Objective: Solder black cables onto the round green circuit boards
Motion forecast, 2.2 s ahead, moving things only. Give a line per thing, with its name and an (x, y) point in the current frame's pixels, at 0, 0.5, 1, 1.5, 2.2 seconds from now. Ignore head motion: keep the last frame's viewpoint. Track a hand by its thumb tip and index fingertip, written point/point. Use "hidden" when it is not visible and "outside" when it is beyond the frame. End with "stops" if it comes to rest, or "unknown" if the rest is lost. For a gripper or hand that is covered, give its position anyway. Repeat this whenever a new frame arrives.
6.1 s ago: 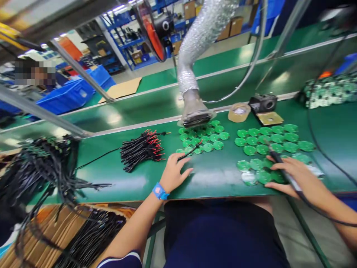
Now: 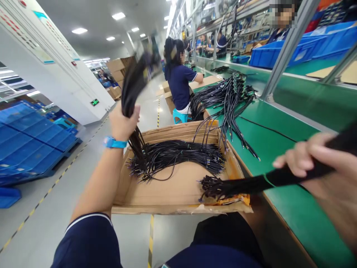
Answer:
bundle of black cables: (284, 176) (228, 123) (250, 116) (227, 131) (251, 139)
bundle of black cables: (129, 115) (206, 123) (231, 125) (217, 130) (234, 135)
left hand: (142, 118)/(140, 116) (218, 106)/(212, 111) (238, 147)/(241, 130) (230, 143)/(231, 135) (247, 165)/(246, 164)
right hand: (309, 148)/(315, 157) (228, 92)/(226, 95) (250, 81)/(243, 88) (233, 138)/(230, 133) outside/(349, 55)

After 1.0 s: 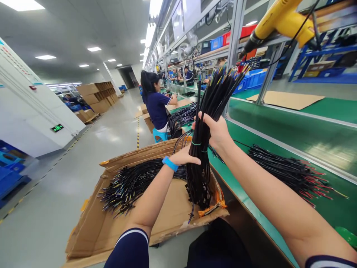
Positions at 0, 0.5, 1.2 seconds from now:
bundle of black cables: (208, 134) (197, 146) (213, 151)
bundle of black cables: (196, 141) (189, 146) (201, 149)
left hand: (204, 159)/(207, 145) (200, 156)/(201, 149) (213, 172)/(213, 171)
right hand: (199, 112)/(199, 115) (201, 152)/(199, 148) (253, 91)/(253, 96)

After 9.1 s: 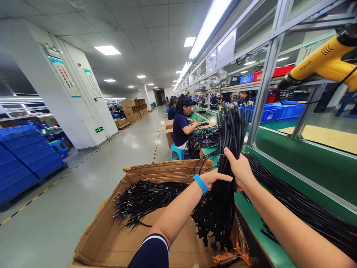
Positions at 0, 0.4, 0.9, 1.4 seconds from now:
thick bundle of black cables: (225, 179) (224, 182) (219, 184) (226, 203)
left hand: (232, 177)/(233, 173) (235, 184)/(237, 184) (225, 197)/(234, 193) (238, 219)/(232, 218)
right hand: (226, 149)/(223, 152) (235, 166)/(231, 164) (237, 166)/(242, 170) (294, 163)/(297, 167)

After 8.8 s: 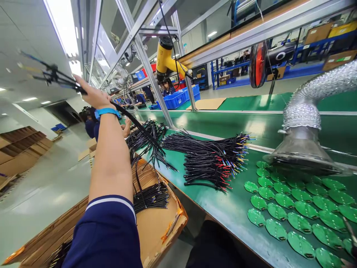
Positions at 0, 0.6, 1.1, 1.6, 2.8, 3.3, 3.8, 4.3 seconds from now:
small bunch of black cables: (106, 103) (203, 178) stops
strip of round green circuit boards: hidden (312, 253) (323, 258) (333, 267) (330, 265) stops
left hand: (68, 80)/(95, 85) (250, 206)/(260, 186) (263, 214)/(261, 212) (264, 235)/(258, 235) (267, 236)/(260, 236) (267, 236)/(259, 235) (268, 235)/(262, 236) (266, 233)/(262, 236)

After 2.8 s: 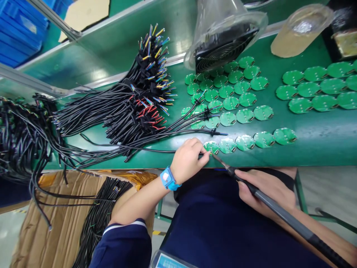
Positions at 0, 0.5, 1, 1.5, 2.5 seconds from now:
soldering iron: (262, 197) (268, 201) (249, 201) (276, 190) (267, 180)
right hand: (241, 181)/(237, 172) (246, 184)/(238, 174) (232, 184)/(230, 172) (250, 173)/(245, 165) (244, 168)/(239, 163)

